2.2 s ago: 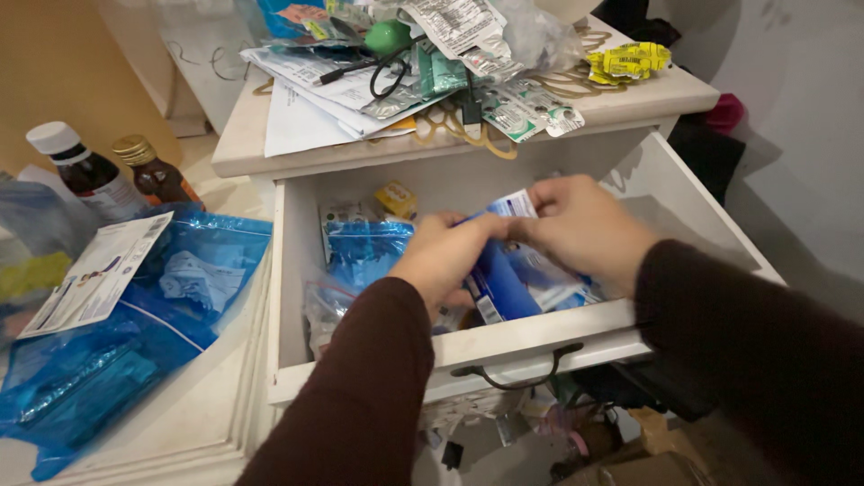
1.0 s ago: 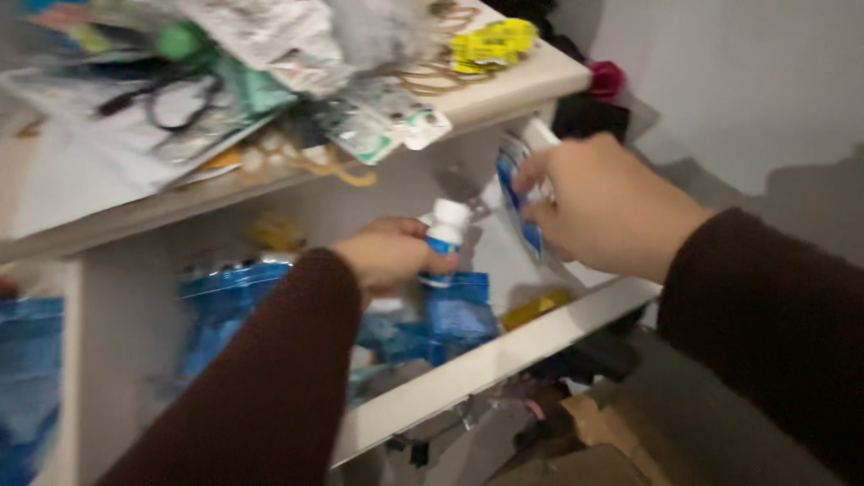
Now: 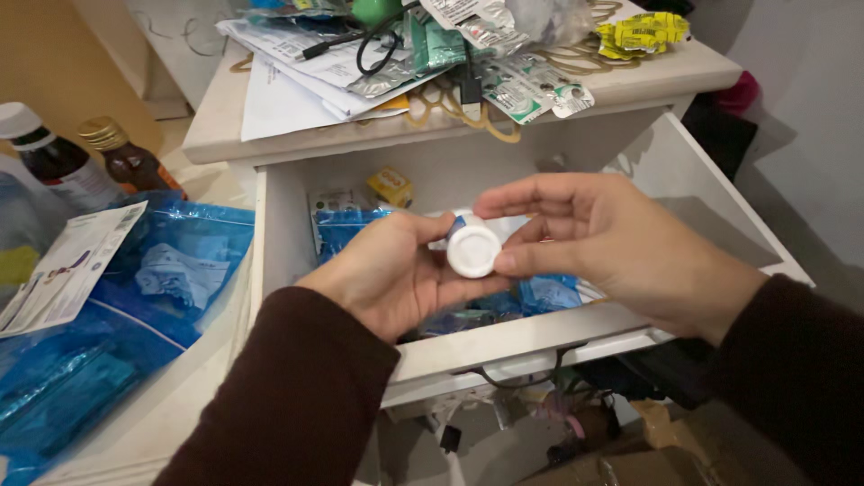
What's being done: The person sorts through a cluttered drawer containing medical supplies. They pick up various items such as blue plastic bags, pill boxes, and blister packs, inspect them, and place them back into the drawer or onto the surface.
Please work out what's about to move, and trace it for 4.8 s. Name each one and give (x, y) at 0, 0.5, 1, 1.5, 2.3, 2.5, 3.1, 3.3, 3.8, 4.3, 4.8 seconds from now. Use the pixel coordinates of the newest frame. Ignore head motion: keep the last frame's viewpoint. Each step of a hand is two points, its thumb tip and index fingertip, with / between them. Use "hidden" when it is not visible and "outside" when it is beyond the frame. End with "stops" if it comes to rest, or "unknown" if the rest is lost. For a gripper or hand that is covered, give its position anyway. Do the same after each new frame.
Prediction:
blue and white Hansaplast packet: (590, 221) (549, 242) stops
white pill bottle with blue label: (471, 246) (499, 243) (519, 221) (511, 231) (436, 196) (163, 174) hidden hidden hidden hidden hidden
large translucent plastic bag of supplies: (24, 236) (24, 236) (24, 236) (24, 236) (24, 236) (24, 236) outside outside (34, 241) stops
small blue zip bag with paper label: (551, 294) (551, 294) (551, 294) (551, 294) (551, 294) (550, 293) (548, 288) (547, 287) (544, 283) (578, 238) (565, 209)
small blue zip bag with foil pills: (499, 305) (499, 305) (499, 305) (499, 305) (499, 305) (499, 305) (499, 305) (499, 305) (499, 305) (511, 308) (460, 223)
left hand: (451, 216)/(497, 227) (498, 225)/(512, 196) (499, 240)/(516, 206) (502, 259)/(497, 220) (440, 198)/(446, 193) (95, 157)/(54, 136) outside outside (320, 101)/(318, 159) (487, 294)/(502, 279) (437, 204)/(421, 183)
right hand: (510, 263)/(488, 211) (508, 272)/(505, 205) (514, 256)/(507, 193) (520, 258)/(490, 206) (452, 203)/(431, 138) (229, 167)/(198, 85) outside outside (516, 260)/(537, 266) (579, 232)/(573, 228) (554, 211)/(562, 211)

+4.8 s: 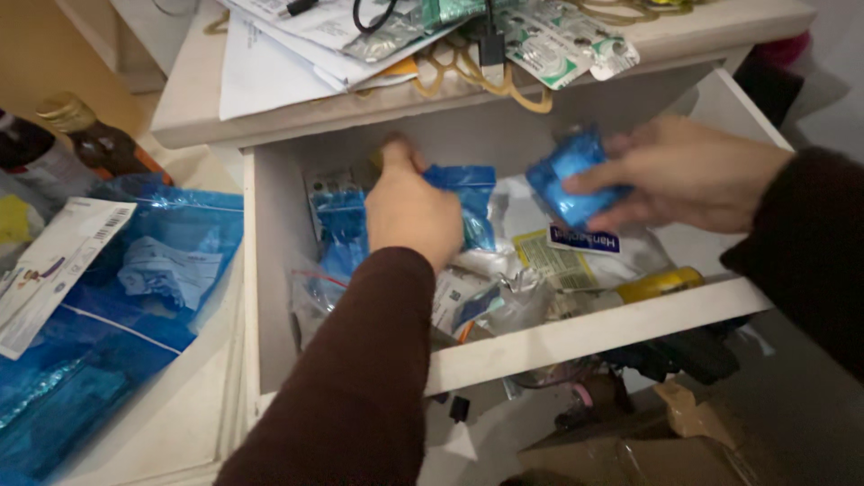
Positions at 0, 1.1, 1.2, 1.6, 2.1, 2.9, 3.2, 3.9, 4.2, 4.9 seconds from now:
small blue zip bag with paper label: (578, 182) (497, 233) (500, 237) (497, 235) (509, 275) (483, 274) (487, 272) stops
yellow bottle with white cap: (653, 286) (653, 282) (657, 284) (628, 229) (641, 243) (651, 282) (627, 288) stops
crumpled silver foil pack: (520, 297) (536, 199) (535, 206) (518, 184) (508, 206) stops
left hand: (436, 182)/(418, 159) (482, 227)/(484, 188) (486, 238)/(489, 200) (481, 233)/(483, 195) (518, 257)/(515, 219) (443, 240)/(430, 196) (446, 237)/(433, 193) (447, 236)/(432, 193) (450, 239)/(436, 195) (450, 246)/(434, 204)
right hand: (569, 187)/(575, 185) (642, 294)/(610, 281) (651, 299)/(625, 281) (621, 220)/(619, 192) (654, 256)/(635, 213) (626, 278)/(632, 268) (608, 305)/(589, 306) (582, 309)/(577, 324) (591, 310)/(580, 325) (574, 327)/(548, 336)

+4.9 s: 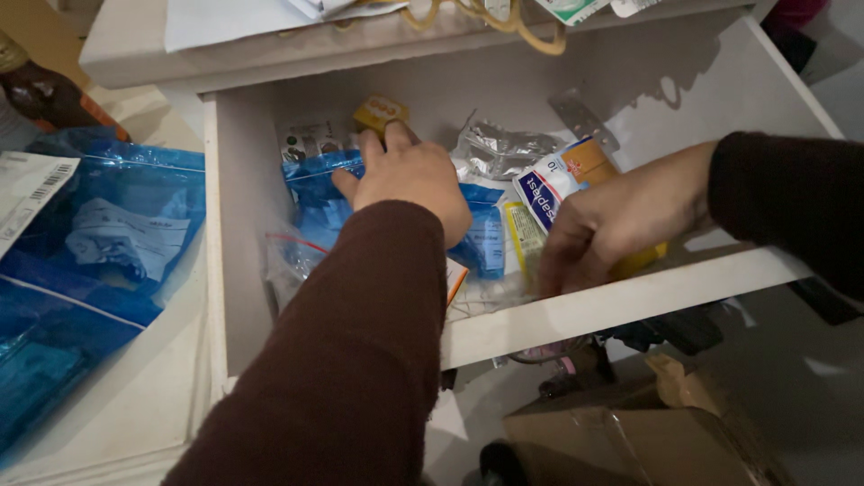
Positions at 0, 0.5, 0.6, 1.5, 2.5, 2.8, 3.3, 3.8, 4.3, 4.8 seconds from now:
small blue zip bag with paper label: (481, 232) (529, 265) stops
small blue zip bag with foil pills: hidden hidden hidden hidden (460, 329) (460, 329) (510, 234) (464, 121) stops
medium blue zip bag: (319, 196) (319, 196) (319, 196) (319, 196) (319, 196) (385, 181) (388, 261) (399, 188) (362, 134) (362, 159)
small orange-gold foil piece: hidden (550, 177) (535, 127) hidden hidden hidden hidden hidden hidden hidden
yellow and white Lameson box: (454, 278) (454, 278) (454, 278) (454, 278) (454, 278) (454, 278) (454, 278) (454, 278) (452, 236) (475, 165)
clear zip bag of blister packs: (292, 263) (292, 263) (292, 263) (292, 263) (292, 263) (292, 263) (292, 263) (292, 263) (292, 263) (380, 295)
plastic-wrapped white gauze rolls: hidden hidden hidden hidden (448, 177) (411, 166) (478, 134) (579, 113) stops
crumpled silver foil pack: (504, 151) (504, 151) (504, 151) hidden (484, 182) (469, 194) (443, 216) (443, 216) hidden hidden
left hand: (440, 209)/(422, 164) (494, 161)/(477, 139) (494, 94)/(465, 129) outside (490, 230)/(479, 225) (404, 199)/(350, 161) (411, 170)/(366, 192) (450, 275)/(395, 242) (416, 136)/(389, 148) (387, 258)/(352, 171)
right hand: (572, 297)/(542, 307) (560, 168)/(550, 177) (549, 124)/(533, 135) (61, 146)/(75, 160) (496, 189)/(478, 171) (436, 194)/(426, 134) (475, 158)/(512, 131) (543, 109)/(571, 124) (461, 201)/(490, 149) (491, 191)/(481, 105)

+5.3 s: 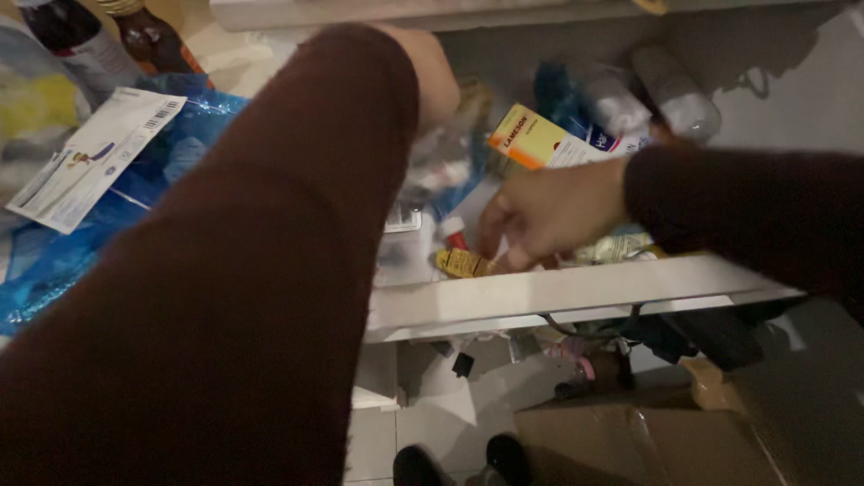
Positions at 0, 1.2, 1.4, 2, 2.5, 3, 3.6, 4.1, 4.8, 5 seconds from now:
clear zip bag of blister packs: (439, 162) (502, 219) (519, 116) (516, 207) (531, 213) (501, 219) (516, 226) (518, 198) (473, 114) (468, 123)
white and blue wrapped plaster strips: hidden hidden hidden hidden hidden hidden hidden (463, 263) (461, 118) (442, 113)
small yellow suppository pack: (463, 263) (494, 195) (499, 184) stops
small white tube with red cap: (454, 232) (454, 232) (454, 232) (454, 232) (454, 232) (454, 232) hidden hidden (474, 187) (466, 193)
left hand: (460, 159)/(443, 126) (502, 259)/(468, 236) (504, 152)/(495, 140) (474, 200)/(450, 184) (457, 283)/(462, 244) (432, 251)/(428, 214) (467, 281)/(458, 258) (497, 245)/(482, 248) (446, 142)/(470, 143) (430, 132)/(455, 139)
right hand: (508, 276)/(501, 264) (548, 296)/(558, 291) (544, 295)/(536, 301) (565, 192)/(559, 203) (569, 233)/(578, 232) (539, 281)/(532, 246) (565, 267)/(562, 247) (576, 242)/(591, 238) (585, 238)/(590, 237) (565, 248)/(565, 240)

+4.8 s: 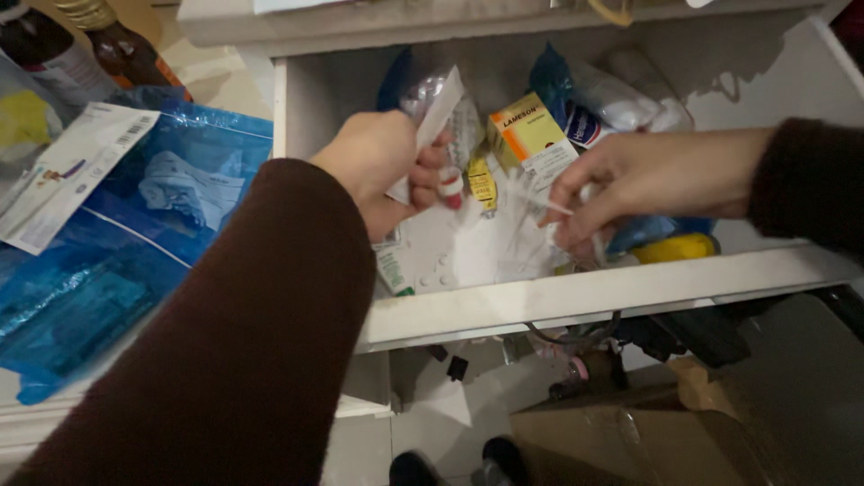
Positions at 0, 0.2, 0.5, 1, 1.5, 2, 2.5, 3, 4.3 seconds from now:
large translucent plastic bag of supplies: (27, 128) (27, 128) (27, 128) (27, 128) (27, 128) (27, 128) (27, 128) (27, 128) outside
clear zip bag of blister packs: (445, 115) (439, 125) (422, 126) (422, 131) (421, 131) (423, 125) (423, 127) (375, 127) (375, 127)
white and blue wrapped plaster strips: (435, 119) (414, 114) hidden hidden hidden hidden hidden (529, 158) outside
white cotton swab: (547, 204) hidden hidden hidden hidden hidden hidden (555, 106) outside
small white tube with red cap: (451, 189) (443, 195) (426, 227) stops
left hand: (421, 144)/(445, 144) (403, 134)/(429, 140) (395, 117)/(401, 136) (362, 54)/(414, 138) (366, 62)/(421, 148) (390, 82)/(428, 166) (398, 85)/(438, 169) (514, 123)/(499, 184) outside
right hand: (563, 238)/(570, 236) (544, 248)/(545, 240) (532, 233)/(530, 221) (527, 273)/(532, 251) (522, 277)/(533, 238) (524, 275)/(524, 254) (526, 265)/(519, 243) (557, 127)/(534, 142) outside

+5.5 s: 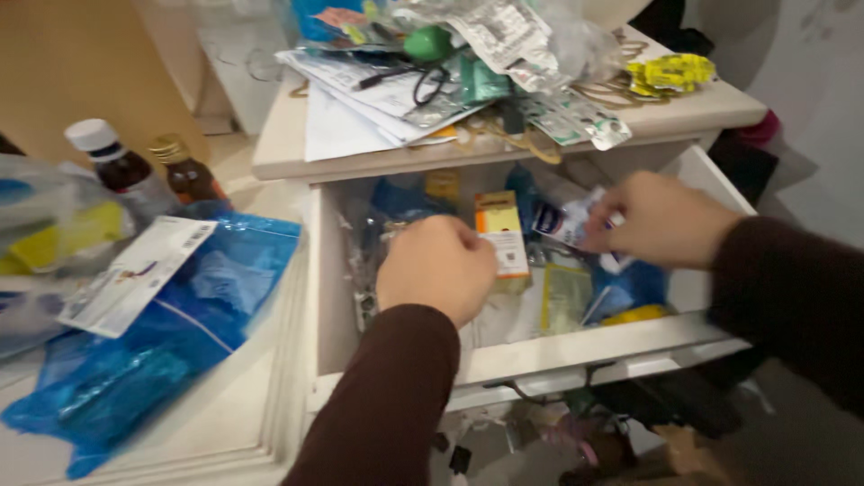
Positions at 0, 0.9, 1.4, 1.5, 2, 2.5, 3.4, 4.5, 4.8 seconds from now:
blue and white Hansaplast packet: (574, 225) (509, 246) (505, 239) (514, 237) (504, 279) (524, 284) (526, 254) (528, 228) (532, 230)
left hand: (487, 242)/(477, 245) (497, 223)/(494, 235) (486, 216)/(476, 224) (506, 254)/(458, 226) (504, 269)/(448, 270) (495, 270)/(462, 265) (485, 241)/(470, 254) (516, 211)/(532, 241) (524, 217)/(536, 250)
right hand: (591, 245)/(594, 238) (519, 239)/(554, 232) (530, 225)/(528, 241) (527, 232)/(529, 239) (500, 263)/(513, 280) (526, 267)/(520, 265) (533, 245)/(525, 232) (543, 235)/(569, 241) (552, 243)/(560, 246)

